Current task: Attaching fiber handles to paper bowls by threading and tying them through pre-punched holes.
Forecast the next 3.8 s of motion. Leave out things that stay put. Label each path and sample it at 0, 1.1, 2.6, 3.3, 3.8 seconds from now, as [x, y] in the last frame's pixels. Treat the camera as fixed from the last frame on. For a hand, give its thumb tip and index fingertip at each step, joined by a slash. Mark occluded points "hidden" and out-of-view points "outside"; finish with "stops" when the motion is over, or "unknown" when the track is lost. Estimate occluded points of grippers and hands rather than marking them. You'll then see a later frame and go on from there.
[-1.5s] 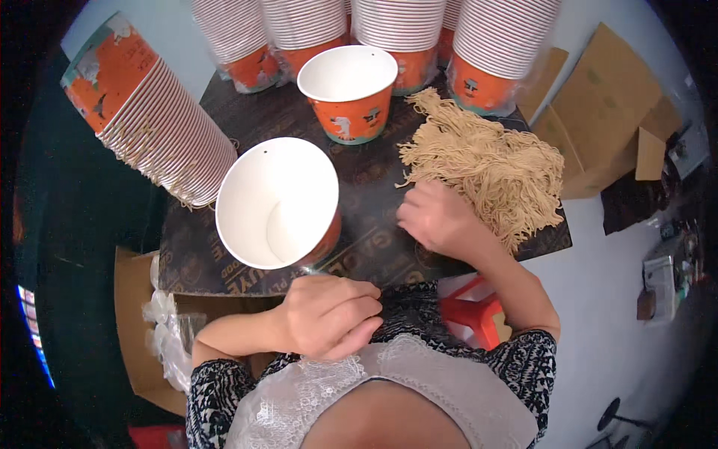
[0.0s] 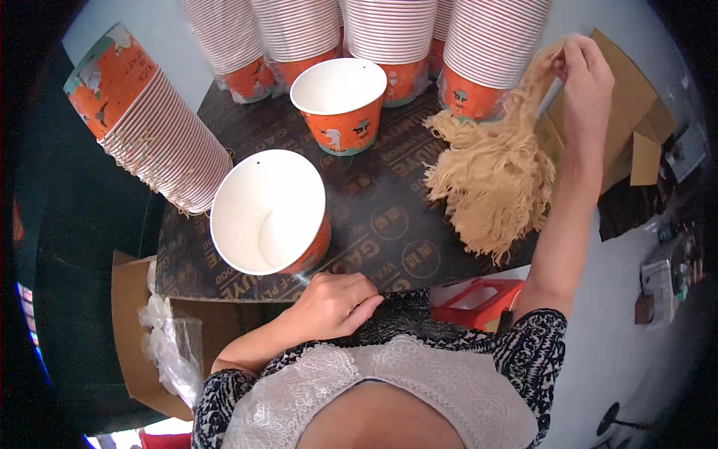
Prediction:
single tan fiber string: hidden [530, 114] [384, 287] [382, 285] [371, 282]
bundle of tan fiber strings: [494, 174] [475, 192] stops
left hand: [378, 300]/[370, 300] [380, 295]/[377, 291] [338, 311]/[336, 309] [277, 269]/[273, 265] unknown
right hand: [582, 39]/[569, 36] [539, 64]/[526, 70] [352, 300]/[353, 294] [350, 278]/[359, 282] [342, 269]/[351, 275]

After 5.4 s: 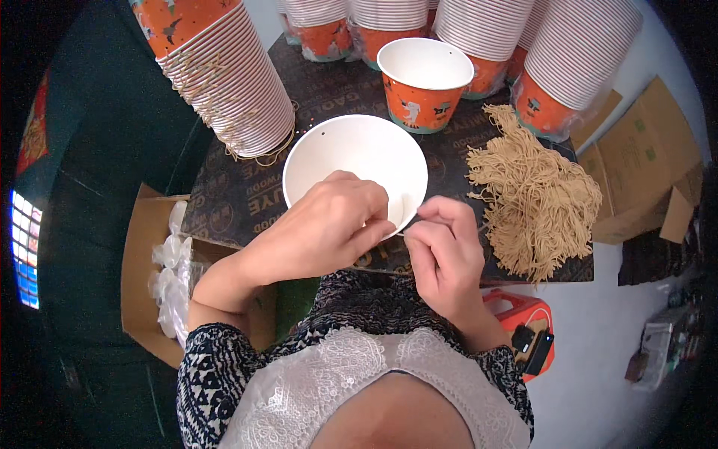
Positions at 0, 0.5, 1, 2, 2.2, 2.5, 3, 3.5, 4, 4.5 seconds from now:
orange paper bowl with white interior: [356, 178] [335, 176] [315, 173] [321, 177] [323, 175] [325, 175] [327, 177] [325, 172] [343, 154] [340, 167]
single tan fiber string: [424, 241] [424, 209] [410, 176] [403, 164] [402, 172] [397, 166] [403, 180] [401, 167] [386, 168] [381, 191]
left hand: [379, 231]/[372, 223] [385, 215]/[371, 216] [380, 178]/[369, 184] [387, 187]/[385, 186] [386, 184]/[383, 182] [387, 184]/[385, 181] [382, 192]/[380, 183] [369, 200]/[372, 190] [360, 197]/[363, 181] [365, 217]/[365, 211]
right hand: [409, 237]/[412, 229] [408, 200]/[410, 194] [390, 170]/[389, 171] [388, 165]/[392, 162] [411, 176]/[404, 165] [406, 184]/[406, 169] [389, 197]/[394, 194] [391, 189]/[391, 179] [386, 189]/[374, 164] [390, 204]/[381, 198]

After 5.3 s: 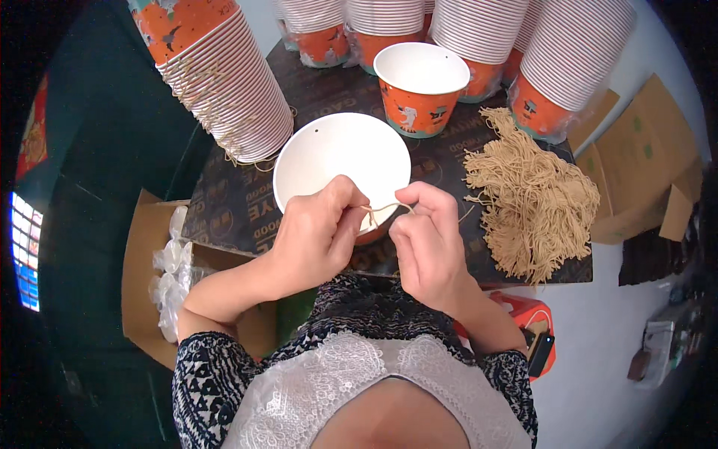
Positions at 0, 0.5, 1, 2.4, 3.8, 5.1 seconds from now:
orange paper bowl with white interior: [342, 175] [352, 180] [353, 177] [340, 170] [325, 158] [333, 159]
single tan fiber string: [398, 205] [391, 209] [390, 199] [421, 235] [399, 153] [395, 176]
left hand: [357, 213]/[354, 207] [369, 216]/[365, 213] [373, 225]/[372, 222] [375, 196]/[374, 198] [384, 167]/[374, 181] [386, 162]/[381, 167]
right hand: [392, 229]/[398, 225] [400, 221]/[401, 206] [403, 215]/[399, 196] [421, 193]/[397, 204] [381, 150]/[385, 147] [398, 171]/[401, 169]

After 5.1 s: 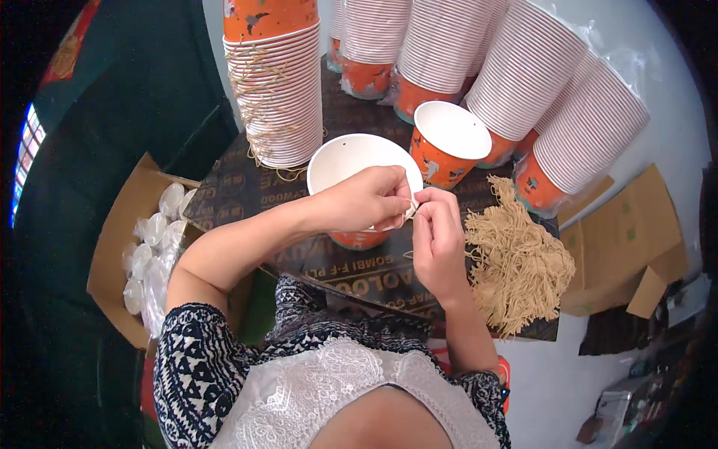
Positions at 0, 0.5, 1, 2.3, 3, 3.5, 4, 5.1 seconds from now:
orange paper bowl with white interior: [363, 190] [367, 196] [365, 194] [368, 198] stops
single tan fiber string: [413, 219] [415, 219] [413, 217] [401, 209] [407, 213] [408, 213] [411, 212] [415, 222]
left hand: [409, 205]/[402, 208] [406, 214]/[404, 215] [394, 232]/[400, 222] [375, 213]/[378, 211] [390, 229]/[387, 228] [396, 240]/[396, 235] [404, 238]/[393, 242] [408, 226]/[403, 238]
right hand: [416, 215]/[419, 215] [400, 227]/[404, 226] [416, 231]/[417, 218] [404, 230]/[402, 210] [410, 231]/[412, 204] [407, 230]/[410, 210] [406, 228]/[409, 221] [410, 232]/[416, 230]

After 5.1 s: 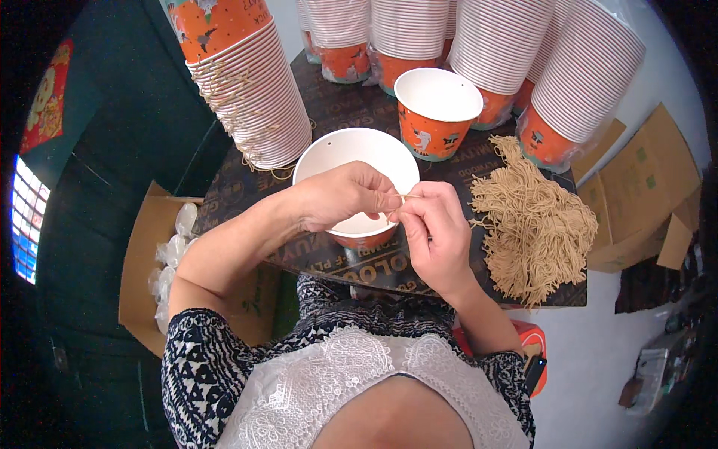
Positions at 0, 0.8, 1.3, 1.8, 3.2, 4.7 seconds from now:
orange paper bowl with white interior: [357, 187] [361, 181] [360, 181] [366, 181] [364, 180] [371, 185]
single tan fiber string: [407, 199] [393, 193] [396, 201] [401, 204] [409, 214] [406, 228]
left hand: [401, 205]/[399, 217] [379, 214]/[377, 205] [384, 210]/[379, 204] [384, 196]/[380, 202] [378, 192]/[371, 199] [385, 235]/[387, 230]
right hand: [404, 211]/[408, 208] [403, 208]/[393, 191] [397, 212]/[398, 208] [402, 215]/[406, 211] [400, 232]/[408, 224] [406, 226]/[411, 223]

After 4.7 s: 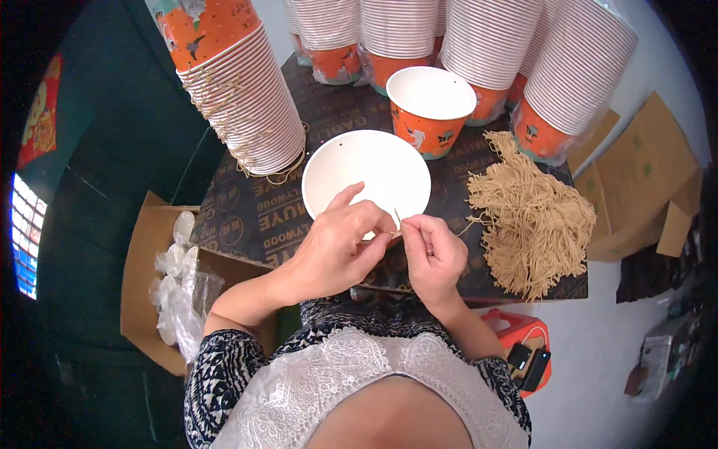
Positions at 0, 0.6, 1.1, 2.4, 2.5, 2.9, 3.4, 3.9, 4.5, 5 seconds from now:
orange paper bowl with white interior: [367, 186] [372, 187] [365, 188] [363, 196] [359, 198] [385, 183] [380, 181] [380, 181] [382, 180] [359, 188]
single tan fiber string: [404, 229] [406, 234] [408, 233] [462, 231] [463, 212] [462, 182] [444, 192] [421, 215] [443, 197] [403, 188]
left hand: [383, 236]/[384, 231] [384, 229]/[387, 223] [378, 240]/[384, 233] [340, 245]/[339, 239] [376, 250]/[366, 247] [405, 227]/[436, 198] [429, 277]/[426, 234] [397, 289]/[391, 289] [303, 206]/[329, 181] [360, 241]/[357, 235]
right hand: [403, 226]/[409, 223] [400, 238]/[403, 235] [403, 232]/[400, 231] [494, 291]/[488, 287] [493, 286]/[486, 284] [493, 224]/[475, 239] [492, 205]/[479, 237] [447, 265]/[452, 234] [494, 244]/[492, 248] [448, 244]/[453, 243]

